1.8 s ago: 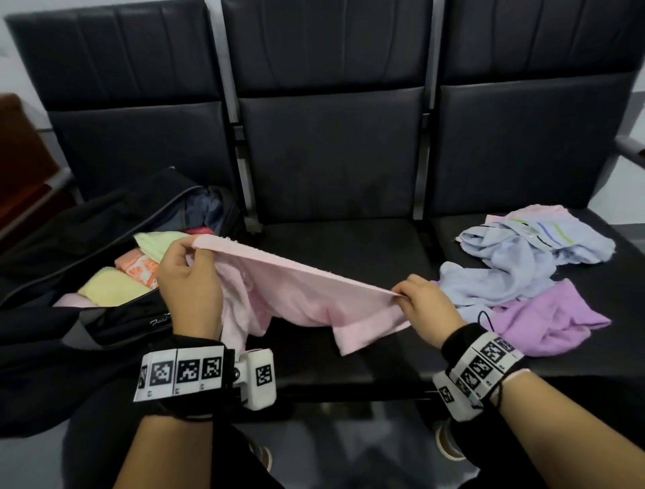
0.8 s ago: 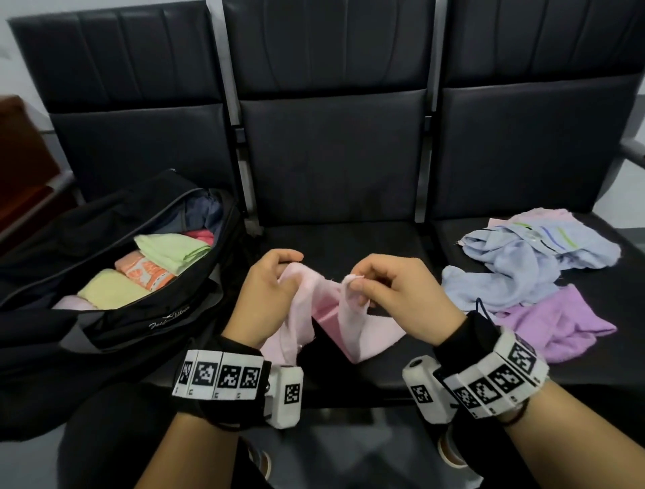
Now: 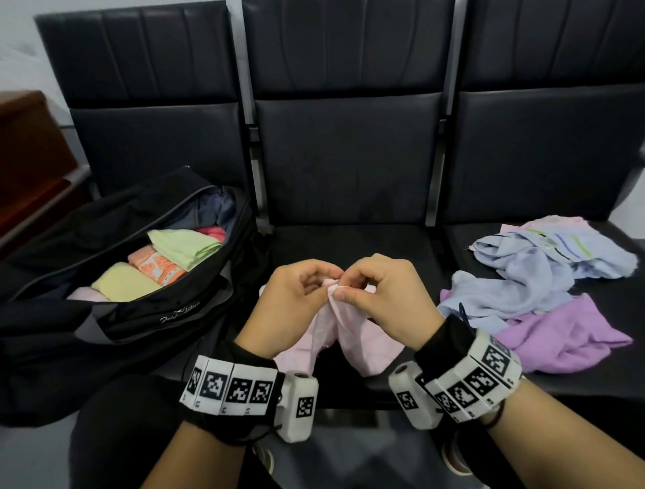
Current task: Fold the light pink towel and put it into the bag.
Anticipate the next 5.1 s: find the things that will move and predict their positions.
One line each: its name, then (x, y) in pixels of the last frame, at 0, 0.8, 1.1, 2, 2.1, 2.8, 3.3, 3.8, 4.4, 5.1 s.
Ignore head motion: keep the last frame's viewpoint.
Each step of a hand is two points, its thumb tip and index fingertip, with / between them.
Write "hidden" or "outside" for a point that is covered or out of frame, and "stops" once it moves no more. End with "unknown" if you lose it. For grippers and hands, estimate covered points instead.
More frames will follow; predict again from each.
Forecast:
light pink towel: (341, 328) (340, 315) (302, 298) (304, 270) (306, 269) (334, 260) (346, 257) (351, 330) (353, 320) (353, 322)
left hand: (336, 286)/(343, 276) (314, 265)/(328, 253) (240, 219)/(248, 204) (159, 203)/(169, 186) (157, 204)/(166, 185) (209, 195)/(220, 186) (227, 253)/(236, 245) (255, 317)/(264, 312) (277, 302)/(273, 286) (280, 328)/(287, 323)
right hand: (331, 294)/(339, 291) (357, 314)/(376, 313) (396, 325)/(406, 327) (433, 214)/(434, 212) (440, 209)/(441, 202) (451, 159)/(448, 162) (459, 241)/(457, 245) (445, 299)/(445, 305) (424, 292)/(430, 288) (417, 296)/(423, 299)

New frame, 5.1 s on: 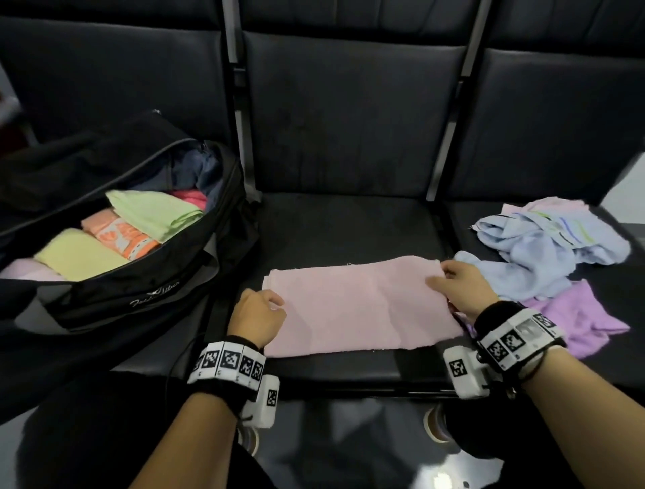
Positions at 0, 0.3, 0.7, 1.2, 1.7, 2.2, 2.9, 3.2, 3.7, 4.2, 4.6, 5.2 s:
light pink towel: (358, 307) (323, 308) (317, 307) (312, 306) (312, 297) (319, 300) (330, 317) (332, 320) (330, 302) (255, 275) (162, 260) (121, 246)
left hand: (276, 312)/(284, 306) (289, 288)/(297, 290) (290, 316)/(284, 281) (267, 323)/(279, 292) (332, 344)/(316, 319) (291, 320)/(302, 313) (289, 306)/(287, 304) (289, 310)/(287, 303) (333, 315)/(325, 264) (242, 258)/(237, 242) (119, 243)/(120, 235) (100, 245)/(94, 234)
right hand: (428, 281)/(435, 284) (343, 267)/(340, 258) (338, 308)/(328, 296) (335, 344)/(324, 334) (350, 329)/(330, 324) (362, 335)/(343, 326) (363, 307)/(370, 295) (360, 315)/(366, 306) (337, 297)/(336, 277) (260, 263)/(263, 233) (168, 248)/(167, 226) (140, 254)/(133, 235)

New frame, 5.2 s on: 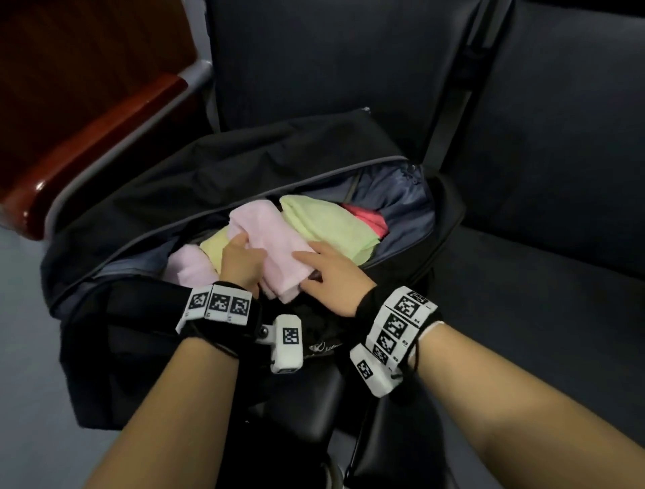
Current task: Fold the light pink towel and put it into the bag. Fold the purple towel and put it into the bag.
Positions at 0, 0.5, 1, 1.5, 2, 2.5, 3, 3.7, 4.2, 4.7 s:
left hand: (261, 254)/(255, 234) (403, 318)/(416, 291) outside outside outside outside outside outside outside outside
right hand: (303, 281)/(296, 252) (488, 370)/(474, 334) outside outside outside outside outside outside outside outside

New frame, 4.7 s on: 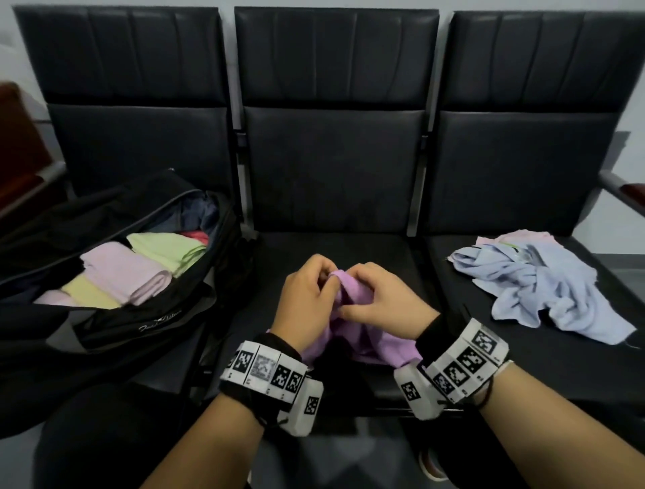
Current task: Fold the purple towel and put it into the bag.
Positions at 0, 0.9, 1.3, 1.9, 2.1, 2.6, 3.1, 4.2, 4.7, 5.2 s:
purple towel: (353, 325) (362, 303) (331, 307) (351, 323) (349, 322) (320, 295) (342, 269) (349, 330) (333, 313) (310, 294)
left hand: (334, 278)/(337, 280) (263, 297)/(272, 300) (186, 249)/(197, 246) (349, 275)/(349, 264) (337, 260)/(334, 264) (246, 211)/(248, 219) (306, 201)/(304, 208) (341, 275)/(355, 245) (293, 239)/(309, 223) (215, 216)/(230, 197)
right hand: (341, 309)/(341, 293) (398, 240)/(386, 239) (422, 274)/(414, 270) (342, 254)/(338, 263) (355, 271)/(348, 272) (391, 290)/(390, 294) (403, 238)/(390, 234) (336, 263)/(350, 265) (375, 318)/(384, 318) (417, 297)/(432, 296)

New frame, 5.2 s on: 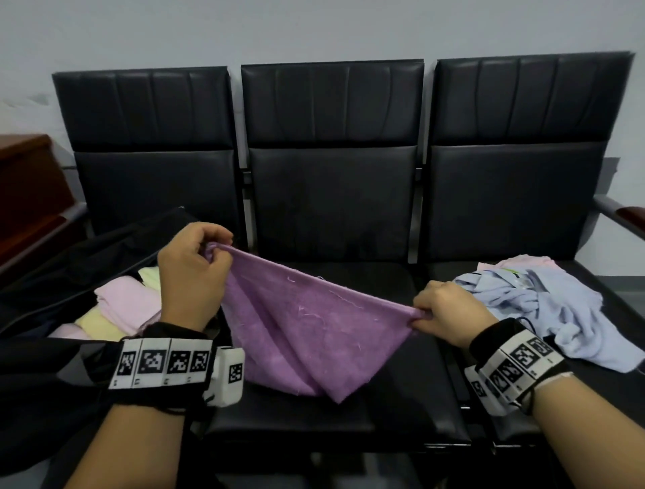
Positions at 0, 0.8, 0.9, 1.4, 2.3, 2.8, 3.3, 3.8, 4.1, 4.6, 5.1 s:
purple towel: (307, 325) (312, 317) (312, 314) (318, 309) (333, 345) (340, 368) (338, 365) (341, 369) (352, 375) (303, 372) (313, 372)
left hand: (217, 252)/(231, 236) (196, 248)/(207, 235) (193, 249)/(205, 234) (180, 231)/(191, 221) (230, 337)/(241, 331) (249, 339)/(258, 332) (261, 337)/(258, 323) (256, 369)/(265, 361) (271, 371)/(280, 369) (275, 350)/(282, 350) (288, 378)/(298, 356)
right hand: (413, 325)/(427, 324) (424, 268)/(425, 266) (427, 260)/(430, 260) (449, 206)/(448, 206) (435, 321)/(434, 324) (433, 327)/(434, 319) (413, 333)/(419, 325) (411, 355)/(417, 358) (421, 360)/(421, 357) (301, 348)/(303, 328) (339, 370)/(330, 354)

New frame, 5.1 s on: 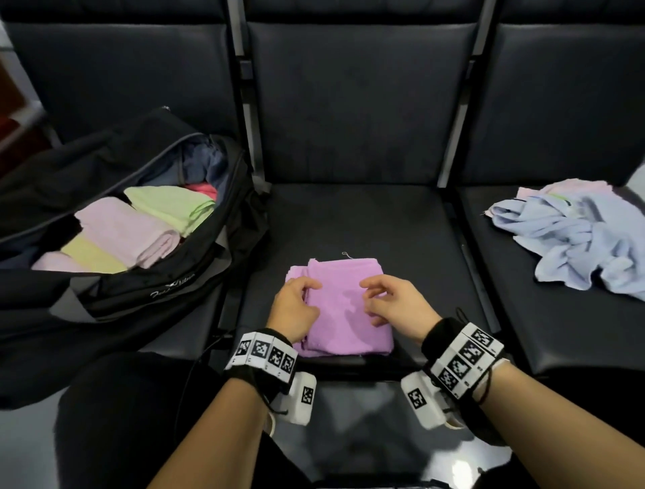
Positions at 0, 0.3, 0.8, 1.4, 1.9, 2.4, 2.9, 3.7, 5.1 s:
purple towel: (341, 308) (334, 306) (330, 306) (332, 291) (335, 291) (349, 304) (349, 313) (276, 266) (78, 251)
left hand: (312, 313)/(322, 289) (293, 325)/(306, 297) (285, 319)/(299, 295) (325, 333)/(325, 314) (307, 316)/(312, 311) (308, 302)/(304, 303) (311, 304)/(304, 300) (280, 264)/(278, 244) (76, 263)/(55, 248)
right hand: (371, 306)/(361, 289) (362, 323)/(350, 314) (359, 355)/(338, 339) (368, 317)/(354, 301) (374, 321)/(365, 316) (385, 290)/(388, 287) (377, 311)/(384, 303) (275, 253)/(281, 205) (107, 273)/(103, 255)

